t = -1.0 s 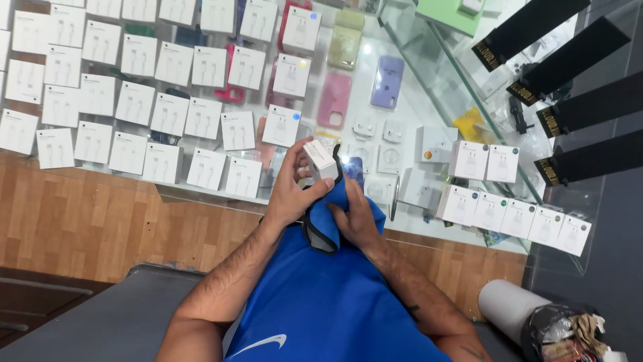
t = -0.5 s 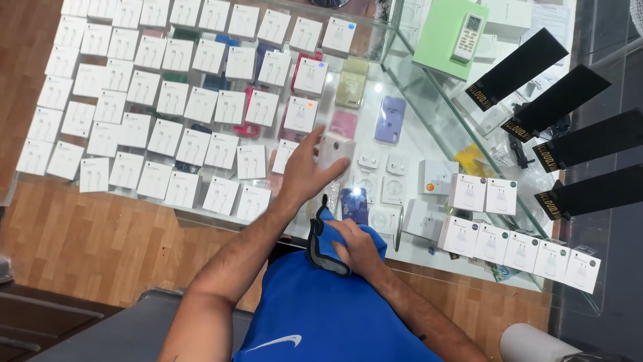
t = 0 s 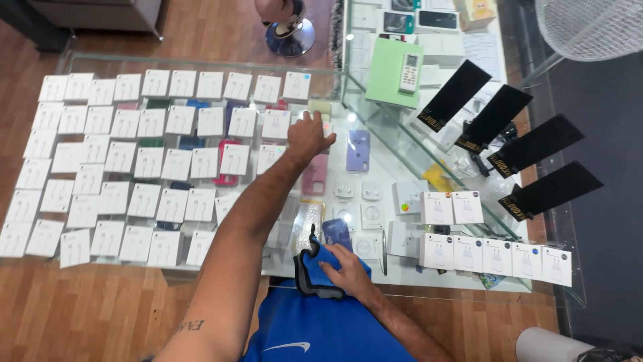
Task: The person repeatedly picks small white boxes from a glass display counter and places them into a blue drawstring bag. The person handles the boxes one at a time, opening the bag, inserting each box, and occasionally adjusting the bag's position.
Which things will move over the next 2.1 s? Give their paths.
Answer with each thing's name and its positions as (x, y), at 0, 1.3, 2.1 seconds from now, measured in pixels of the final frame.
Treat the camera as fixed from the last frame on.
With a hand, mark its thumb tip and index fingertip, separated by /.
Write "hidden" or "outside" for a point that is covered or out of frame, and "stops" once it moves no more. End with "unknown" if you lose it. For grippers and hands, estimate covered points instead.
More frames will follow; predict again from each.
small white charger box: (320, 126) (311, 117) (311, 117)
blue cloth bag with black trim: (325, 269) (322, 268) (350, 249)
left hand: (336, 136)/(318, 118) (335, 147)/(332, 128) (344, 267)/(347, 247)
right hand: (323, 261)/(317, 248) (324, 254)/(321, 243) (365, 224)/(373, 209)

